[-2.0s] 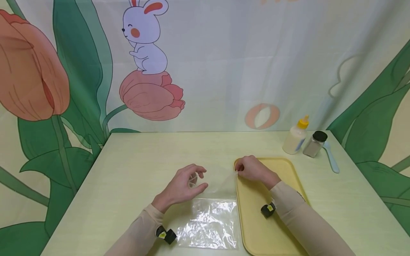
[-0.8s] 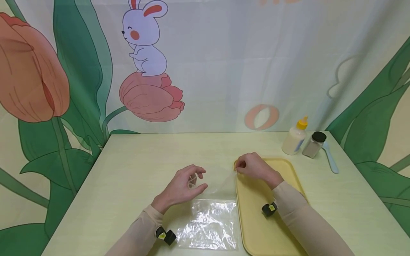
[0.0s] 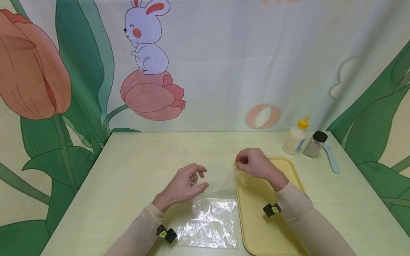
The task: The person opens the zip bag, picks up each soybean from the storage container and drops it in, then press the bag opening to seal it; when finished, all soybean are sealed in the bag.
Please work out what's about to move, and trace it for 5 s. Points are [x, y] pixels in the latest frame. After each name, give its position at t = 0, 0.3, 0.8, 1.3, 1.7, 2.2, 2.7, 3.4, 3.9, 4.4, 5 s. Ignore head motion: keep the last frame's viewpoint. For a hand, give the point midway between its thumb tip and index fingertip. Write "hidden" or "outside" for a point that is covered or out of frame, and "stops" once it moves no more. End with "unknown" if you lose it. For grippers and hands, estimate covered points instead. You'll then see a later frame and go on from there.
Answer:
soybean: [236, 164] [234, 162] [228, 163] [224, 166] [221, 167] hidden hidden hidden hidden hidden hidden
right hand: [235, 161] [233, 160] [228, 161] [223, 165] [221, 166] [223, 164] [227, 159] [231, 158] [233, 158] [234, 161] [236, 164]

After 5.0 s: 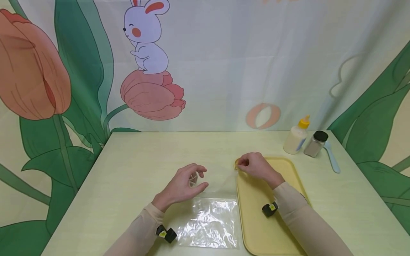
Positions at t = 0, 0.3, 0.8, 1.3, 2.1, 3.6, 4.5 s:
soybean: hidden hidden [240, 169] [240, 167] [240, 163] [225, 170] hidden
right hand: [236, 164] [237, 165] [238, 167] [238, 165] [237, 161] [225, 169] [227, 166]

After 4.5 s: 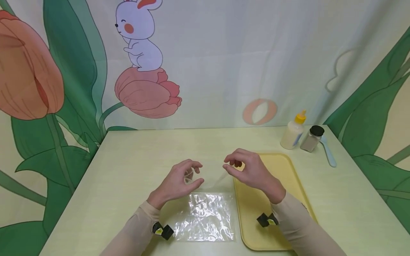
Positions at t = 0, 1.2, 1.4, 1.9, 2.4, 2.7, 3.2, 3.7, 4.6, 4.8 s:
right hand: [224, 163] [232, 154] [233, 154] [235, 155] [236, 157] [236, 159] [237, 159] [237, 160] [236, 155] [236, 154]

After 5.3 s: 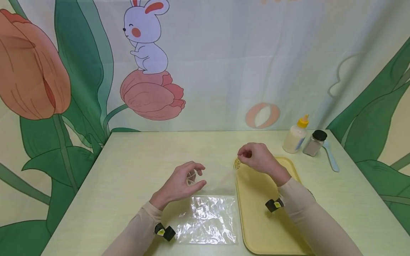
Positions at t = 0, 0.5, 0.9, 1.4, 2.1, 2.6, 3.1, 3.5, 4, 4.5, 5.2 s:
soybean: [238, 156] [232, 156] [226, 160] [222, 163] hidden hidden hidden hidden hidden hidden hidden
right hand: [236, 155] [231, 155] [226, 158] [222, 161] [223, 158] [228, 154] [232, 155] [233, 157] [234, 160] [234, 162] [235, 165]

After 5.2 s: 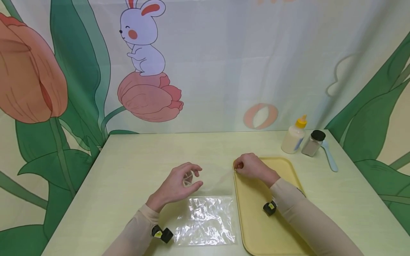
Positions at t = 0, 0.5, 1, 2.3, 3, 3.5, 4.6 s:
soybean: hidden hidden [235, 169] [235, 160] [229, 160] [222, 164] hidden
right hand: [234, 166] [234, 167] [234, 166] [233, 158] [228, 158] [222, 162] [224, 160]

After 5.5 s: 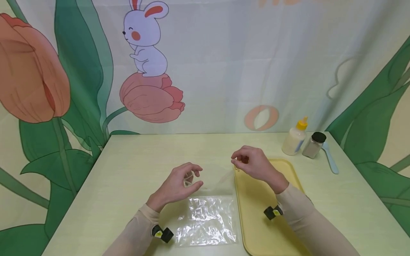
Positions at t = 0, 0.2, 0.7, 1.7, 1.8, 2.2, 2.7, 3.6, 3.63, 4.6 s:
right hand: [231, 158] [232, 158] [235, 160] [236, 164] [236, 165] [237, 166] [236, 168] [237, 167] [237, 166] [234, 161]

